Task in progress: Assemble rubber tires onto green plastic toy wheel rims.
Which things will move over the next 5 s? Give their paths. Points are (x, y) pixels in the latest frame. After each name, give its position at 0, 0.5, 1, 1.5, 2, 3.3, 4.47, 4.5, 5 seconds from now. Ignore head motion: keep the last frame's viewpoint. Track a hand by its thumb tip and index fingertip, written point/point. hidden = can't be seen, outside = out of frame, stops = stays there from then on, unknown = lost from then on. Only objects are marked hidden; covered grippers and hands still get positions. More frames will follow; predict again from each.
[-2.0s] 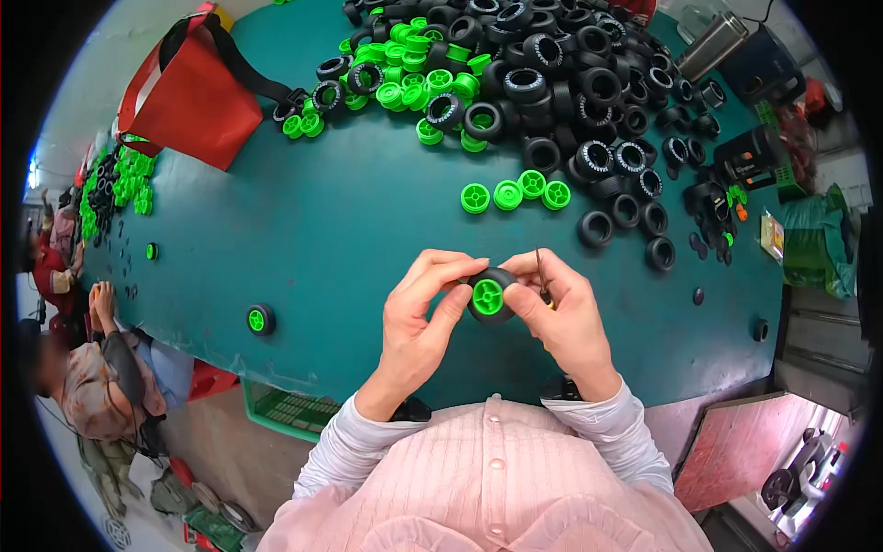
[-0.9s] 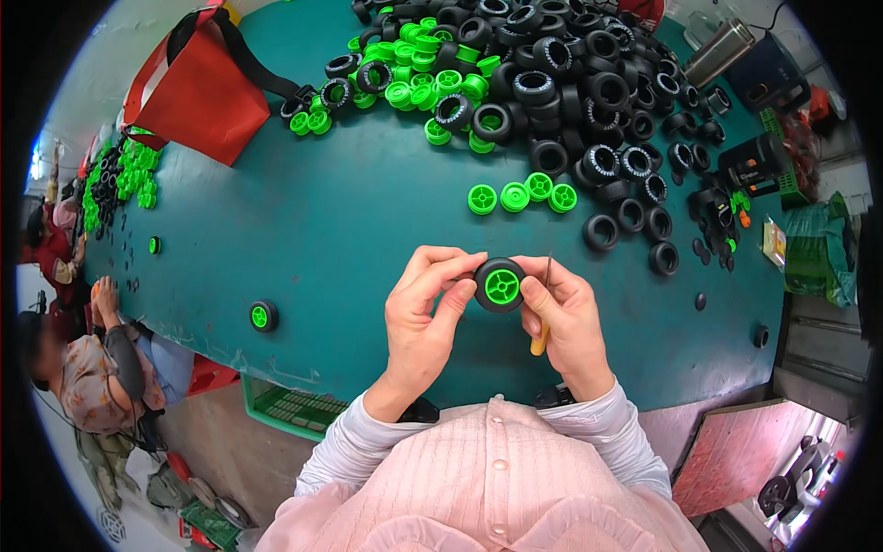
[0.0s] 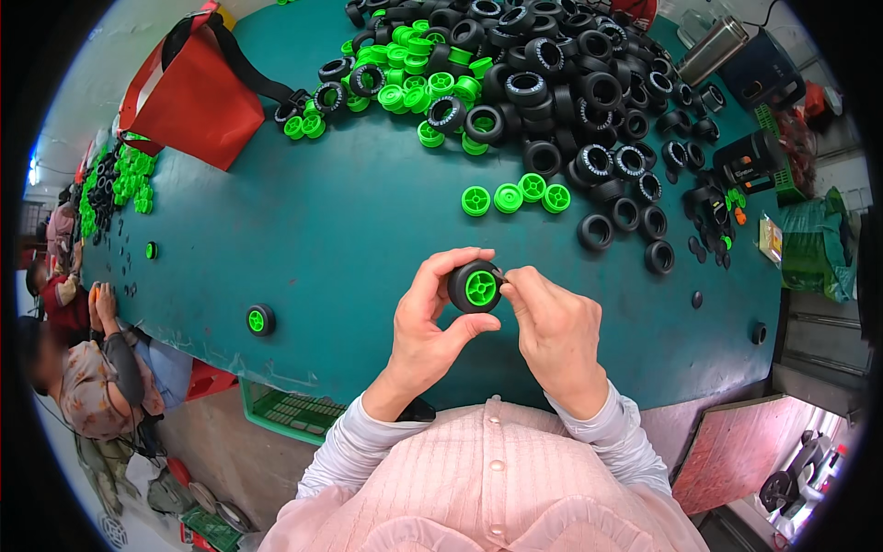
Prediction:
toy wheel with black tire and green rim: (476, 286) (483, 286) (480, 280) (485, 285) (487, 280) (454, 284) (461, 293) stops
yellow-handled awl: (505, 280) (545, 291) (538, 306) (541, 296) hidden hidden (599, 313) (599, 313) hidden
left hand: (502, 322)/(481, 250) (482, 309)/(483, 245) (474, 295)/(479, 244) (475, 280)/(486, 252) (479, 288)/(483, 254) (419, 304)/(472, 245) (413, 263)/(486, 281) (413, 263)/(486, 280) (445, 276)/(483, 274)
right hand: (507, 290)/(518, 291) (499, 291)/(505, 263) (492, 293)/(507, 261) (494, 294)/(504, 269) (492, 299)/(512, 264) (503, 284)/(509, 279) (499, 314)/(505, 304) (499, 314)/(505, 304) (494, 306)/(490, 299)

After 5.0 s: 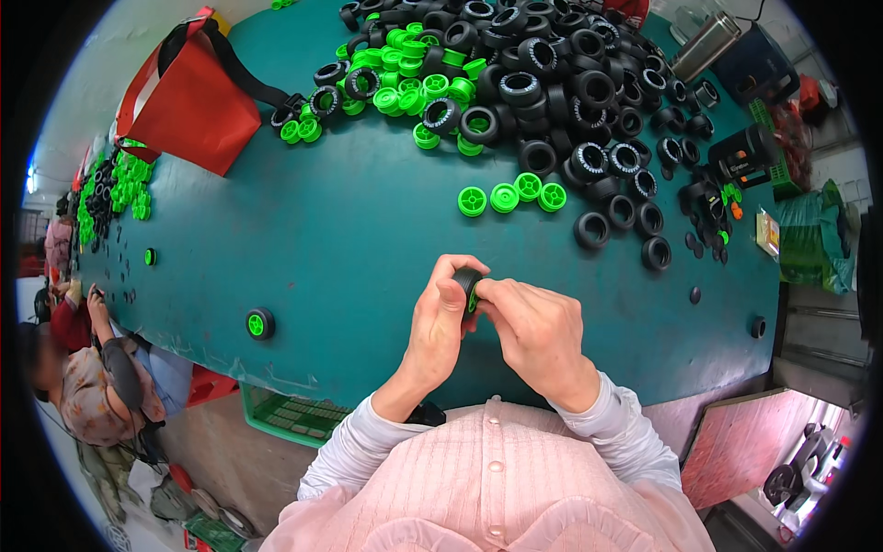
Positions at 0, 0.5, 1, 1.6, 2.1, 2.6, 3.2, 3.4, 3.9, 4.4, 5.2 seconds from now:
toy wheel with black tire and green rim: (466, 291) (472, 286) (467, 282) (466, 284) (469, 286) (464, 275) (475, 299) (484, 299) (497, 283) (501, 282) (494, 290)
yellow-handled awl: hidden hidden hidden (514, 301) (512, 297) (521, 295) (530, 303) (519, 309) (527, 313) (531, 315) (537, 318)
left hand: (443, 276)/(481, 273) (432, 265)/(477, 259) (423, 258)/(483, 259) (439, 270)/(474, 255) (433, 264)/(480, 261) (409, 237)/(486, 258) (421, 247)/(499, 283) (443, 255)/(495, 276) (488, 302)/(481, 287) (496, 297)/(493, 289) (484, 303)/(487, 259)
right hand: (492, 306)/(489, 298) (497, 297)/(494, 294) (487, 294)/(485, 288) (479, 294)/(480, 282) (481, 292)/(480, 286) (483, 283)/(491, 263) (469, 332)/(489, 267) (472, 325)/(488, 264) (490, 305)/(510, 252) (494, 303)/(513, 252) (476, 326)/(501, 250)

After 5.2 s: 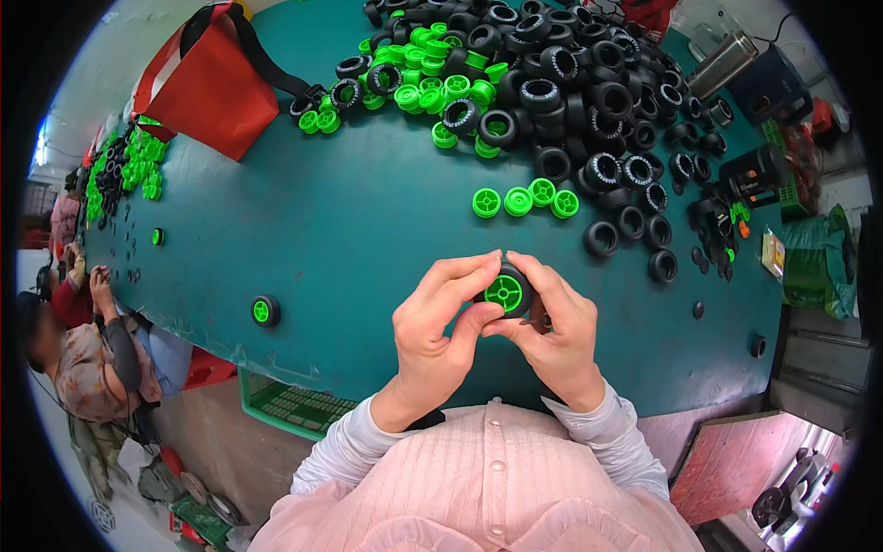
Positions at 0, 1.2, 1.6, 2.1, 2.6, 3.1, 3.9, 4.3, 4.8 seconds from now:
toy wheel with black tire and green rim: (504, 291) (377, 286) (366, 295) (355, 305) (344, 315) stops
yellow-handled awl: (544, 322) hidden hidden hidden (570, 324) (558, 304) (547, 318) (538, 309) (527, 307)
green plastic wheel rim: (486, 203) (486, 203) (492, 243) (534, 275) (536, 262) (517, 274) (495, 300) (485, 307) (467, 301)
black rubber tire with white lettering: (461, 116) (461, 116) (461, 116) (473, 164) (472, 254) (481, 275) (483, 288) (476, 295) (447, 306)
left hand: (492, 304)/(498, 260) (356, 271)/(374, 256) (376, 239)/(361, 200) (477, 189)/(473, 144) (481, 285)/(470, 228) (474, 287)/(483, 250) (493, 292)/(503, 266) (494, 304)/(500, 270) (467, 306)/(472, 284)
right hand: (482, 326)/(512, 252) (490, 256)/(512, 208) (485, 255)/(501, 232) (525, 288)/(536, 270) (535, 279)/(533, 248) (510, 298)/(523, 262) (497, 312)/(515, 272) (490, 318)/(513, 276) (462, 316)/(479, 279)

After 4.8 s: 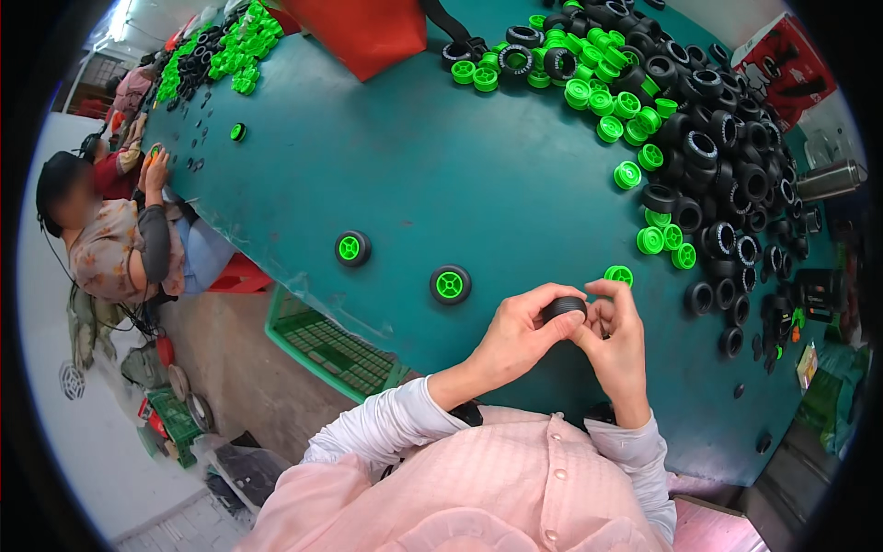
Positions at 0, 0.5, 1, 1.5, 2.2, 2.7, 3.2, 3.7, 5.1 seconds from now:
yellow-handled awl: (631, 338) (622, 333) (630, 332) (637, 332) (632, 326) (626, 330) (631, 315) (637, 308) (640, 326)
green plastic wheel rim: (594, 318) (580, 306) (607, 294) (596, 301) (601, 309) stops
black rubber tire with white lettering: (563, 312) (584, 300) (611, 297) (603, 295) (607, 304) stops
left hand: (576, 317)/(583, 297) (583, 304)/(590, 272) (588, 297)/(595, 260) (593, 309)/(591, 275) (594, 300)/(598, 291) (592, 287)/(597, 286) (599, 294)/(601, 291) (594, 289)/(597, 281) (598, 294)/(601, 288)
right hand: (563, 323)/(589, 293) (584, 316)/(597, 296) (594, 329)/(622, 295) (604, 308)/(615, 290) (601, 298)/(607, 294) (601, 297)/(612, 296) (601, 295)/(607, 291) (608, 285)/(610, 289) (608, 306)/(620, 299)

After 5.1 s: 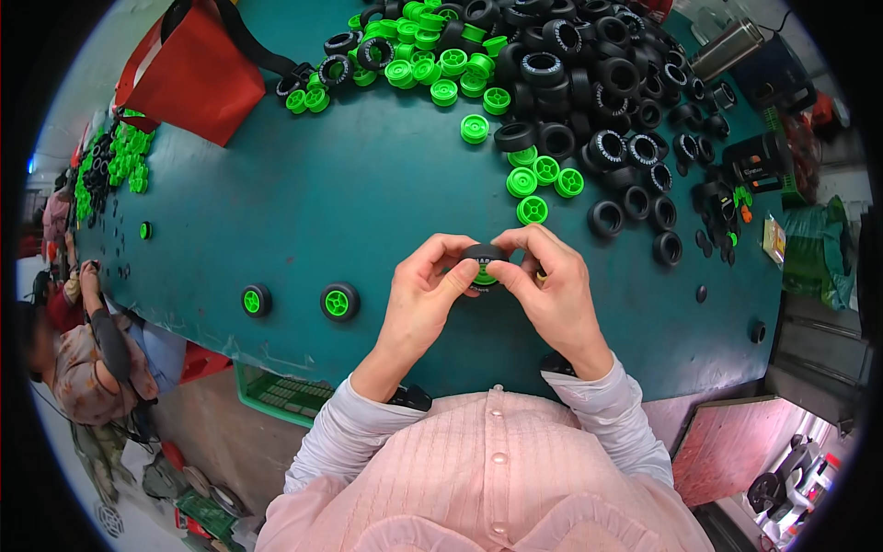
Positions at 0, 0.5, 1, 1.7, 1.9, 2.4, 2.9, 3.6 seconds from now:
yellow-handled awl: (539, 273) (533, 277) (537, 287) (521, 285) (536, 293) (530, 287) (539, 286) (547, 271)
left hand: (476, 259)/(482, 251) (469, 251)/(477, 241) (477, 267)/(479, 251) (470, 256)/(484, 255) (485, 257)/(493, 252) (472, 251)/(485, 247) (476, 256)/(483, 246) (492, 270)/(494, 253)

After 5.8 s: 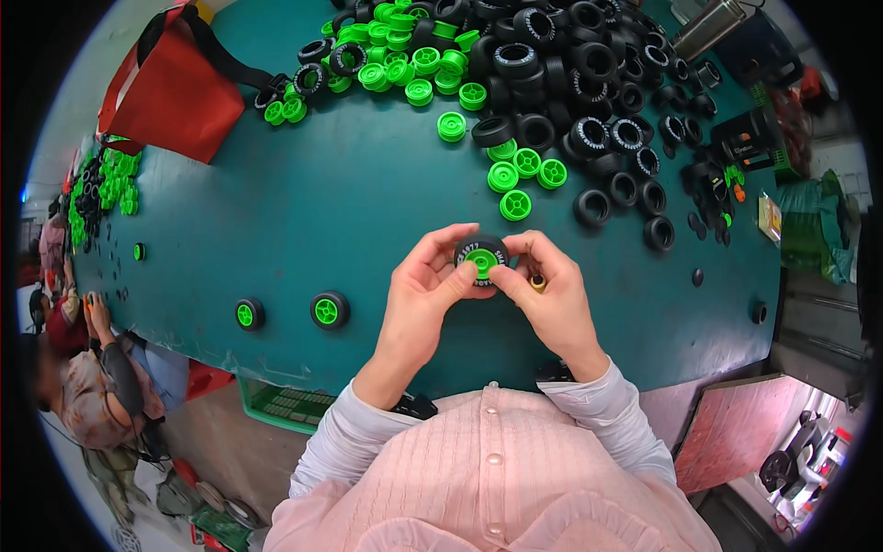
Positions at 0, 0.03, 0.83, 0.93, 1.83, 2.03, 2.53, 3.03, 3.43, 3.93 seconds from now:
yellow-handled awl: (535, 279) (537, 279) (539, 276) (534, 282) (539, 283) (536, 285) (507, 275) (479, 266) (520, 323) (486, 259)
green plastic wheel rim: (480, 262) (482, 264) (472, 268) (477, 272) (480, 266) (480, 278) (455, 241) (452, 262) (452, 272) (460, 263)
black rubber tire with white lettering: (480, 259) (482, 260) (472, 264) (477, 268) (481, 262) (480, 274) (454, 244) (449, 255) (449, 262) (457, 255)
left hand: (467, 255)/(476, 239) (470, 256)/(477, 239) (463, 258)/(470, 239) (463, 257)/(472, 242) (468, 259)/(474, 244) (461, 266)/(471, 252) (425, 247)/(450, 205) (461, 261)/(453, 224) (463, 274)/(460, 236) (467, 265)/(463, 222)
right hand: (492, 266)/(499, 250) (492, 269)/(501, 251) (492, 272)/(501, 249) (491, 276)/(500, 258) (496, 274)/(500, 258) (494, 282)/(496, 269) (514, 249)/(515, 247) (483, 267)/(480, 280) (485, 274)/(481, 303) (488, 261)/(490, 243)

